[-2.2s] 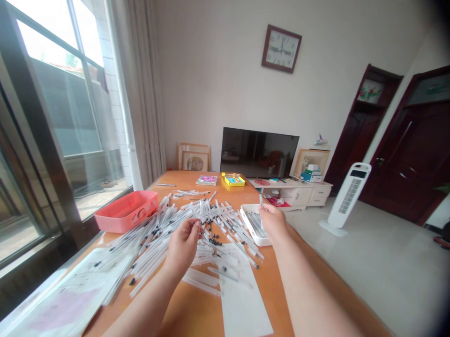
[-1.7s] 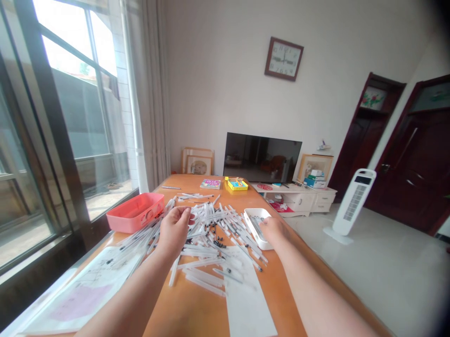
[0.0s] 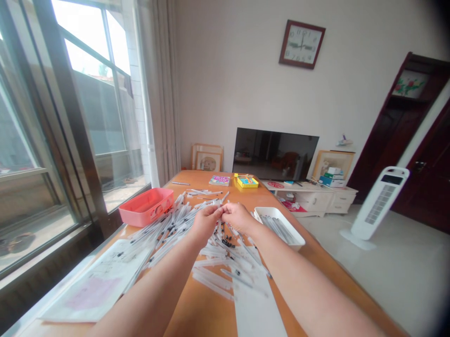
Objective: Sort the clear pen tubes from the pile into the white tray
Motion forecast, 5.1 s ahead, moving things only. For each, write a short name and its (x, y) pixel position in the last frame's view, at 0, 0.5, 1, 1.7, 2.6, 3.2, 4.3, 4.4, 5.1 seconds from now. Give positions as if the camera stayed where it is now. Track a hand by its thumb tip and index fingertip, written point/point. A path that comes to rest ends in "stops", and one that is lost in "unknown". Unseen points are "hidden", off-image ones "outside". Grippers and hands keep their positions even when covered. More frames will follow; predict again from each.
clear pen tube: (217, 212) (210, 213) (208, 218) (216, 221) (213, 220) (212, 220) (216, 216) stops
thin pen refill: hidden hidden (230, 217) (240, 198) (224, 212) hidden hidden hidden hidden
left hand: (225, 209)/(225, 211) (215, 208)/(216, 209) (215, 213)/(215, 211) (222, 219)/(225, 221) (220, 219)/(222, 221) (218, 219)/(219, 221) (221, 217)/(222, 222) stops
right hand: (222, 216)/(219, 215) (229, 228)/(226, 224) (232, 224)/(229, 219) (239, 198)/(243, 198) (230, 204)/(232, 202) (235, 239)/(231, 237) (227, 210)/(226, 211) (227, 210)/(226, 211) (224, 211)/(227, 215)

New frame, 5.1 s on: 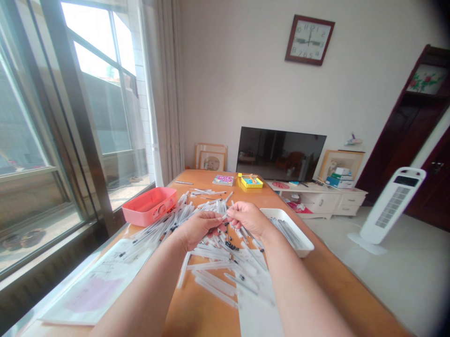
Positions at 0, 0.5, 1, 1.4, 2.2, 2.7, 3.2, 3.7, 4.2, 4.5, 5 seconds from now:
clear pen tube: (220, 217) (221, 217) (221, 215) (213, 229) (207, 220) (199, 211) (200, 209) stops
left hand: (226, 220)/(228, 224) (227, 220)/(227, 226) (229, 220)/(229, 216) (223, 218)/(225, 208) (207, 212)/(204, 202) (202, 209)/(195, 202) (194, 203)/(186, 198) (197, 201)/(189, 197) (196, 201)/(186, 198) stops
right hand: (228, 212)/(231, 216) (231, 210)/(232, 217) (229, 210)/(233, 217) (237, 214)/(237, 219) (226, 237)/(222, 233) (227, 230)/(227, 231) (221, 219)/(220, 219) (220, 218)/(219, 217) (218, 214)/(219, 217) stops

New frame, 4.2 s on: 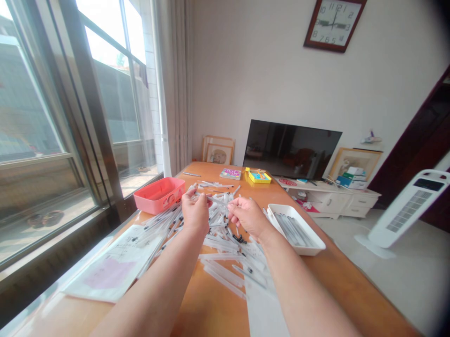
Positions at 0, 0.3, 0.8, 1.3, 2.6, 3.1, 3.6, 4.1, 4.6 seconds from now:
clear pen tube: (214, 199) (214, 198) (213, 198) (213, 199) (226, 216) (266, 197) hidden hidden hidden
left hand: (206, 192)/(196, 189) (205, 191)/(196, 187) (206, 191)/(196, 186) (205, 191)/(196, 188) (229, 203)/(214, 191) (225, 199)/(219, 194) (225, 200)/(221, 197) stops
right hand: (228, 206)/(229, 209) (229, 205)/(229, 209) (228, 205)/(227, 209) (227, 206)/(228, 211) (227, 216)/(229, 220) (265, 203)/(265, 207) unknown

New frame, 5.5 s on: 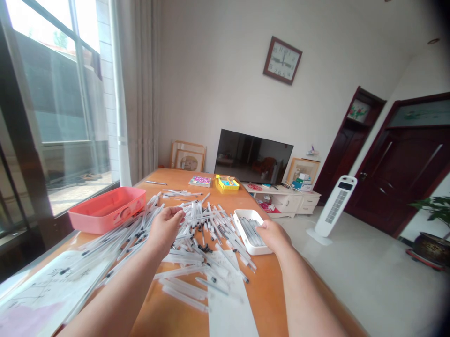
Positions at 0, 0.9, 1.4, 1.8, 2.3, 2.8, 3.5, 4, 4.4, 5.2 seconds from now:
clear pen tube: hidden hidden hidden hidden hidden hidden hidden (185, 247) (171, 229) (162, 236)
left hand: (186, 211)/(184, 211) (181, 212)/(179, 215) (174, 226)/(172, 227) (175, 225)/(173, 226) (162, 221)/(161, 222) (175, 223)/(174, 225) (177, 256)/(188, 252) (177, 260)/(187, 256) (182, 227)/(178, 222) (169, 230)/(165, 228)
right hand: (258, 228)/(261, 234) (223, 239)/(224, 241) (225, 249)/(225, 250) (222, 240)/(221, 243) (216, 238)/(217, 239) (211, 235)/(213, 236) (219, 237)/(216, 236) (214, 246)/(214, 243) (217, 255)/(217, 252) (214, 259)/(217, 258)

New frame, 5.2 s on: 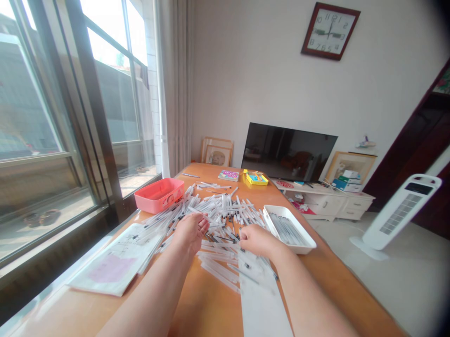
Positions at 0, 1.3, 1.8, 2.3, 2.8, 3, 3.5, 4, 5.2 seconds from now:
clear pen tube: (200, 220) (193, 213) (198, 214) (198, 214) (212, 219) (214, 220) (215, 220) (221, 220) (219, 219)
thin pen refill: (234, 236) (232, 225) (229, 224) (230, 224) (230, 223) (228, 223) (227, 220) hidden hidden
left hand: (205, 216)/(202, 214) (199, 214)/(195, 212) (201, 215)/(197, 213) (203, 216)/(201, 214) (216, 220)/(212, 218) (218, 221)/(213, 220) (217, 220)/(215, 219) stops
right hand: (244, 247)/(247, 247) (244, 233)/(245, 235) (246, 232)/(245, 234) (246, 232)/(246, 234) (238, 227)/(236, 224) (235, 227)/(233, 221) (234, 220)/(234, 222) (238, 218)/(238, 222) (241, 222)/(242, 221)

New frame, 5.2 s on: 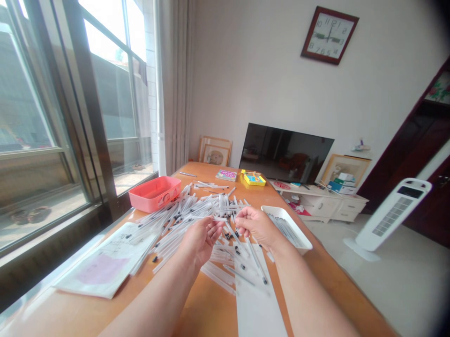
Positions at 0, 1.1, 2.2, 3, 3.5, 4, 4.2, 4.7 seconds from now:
right hand: (237, 222)/(238, 221) (231, 222)/(231, 221) (228, 220)/(230, 220) (228, 214)/(230, 221) (228, 214)/(230, 221) (232, 210)/(231, 221) (229, 215)/(231, 224) (231, 210)/(230, 222)

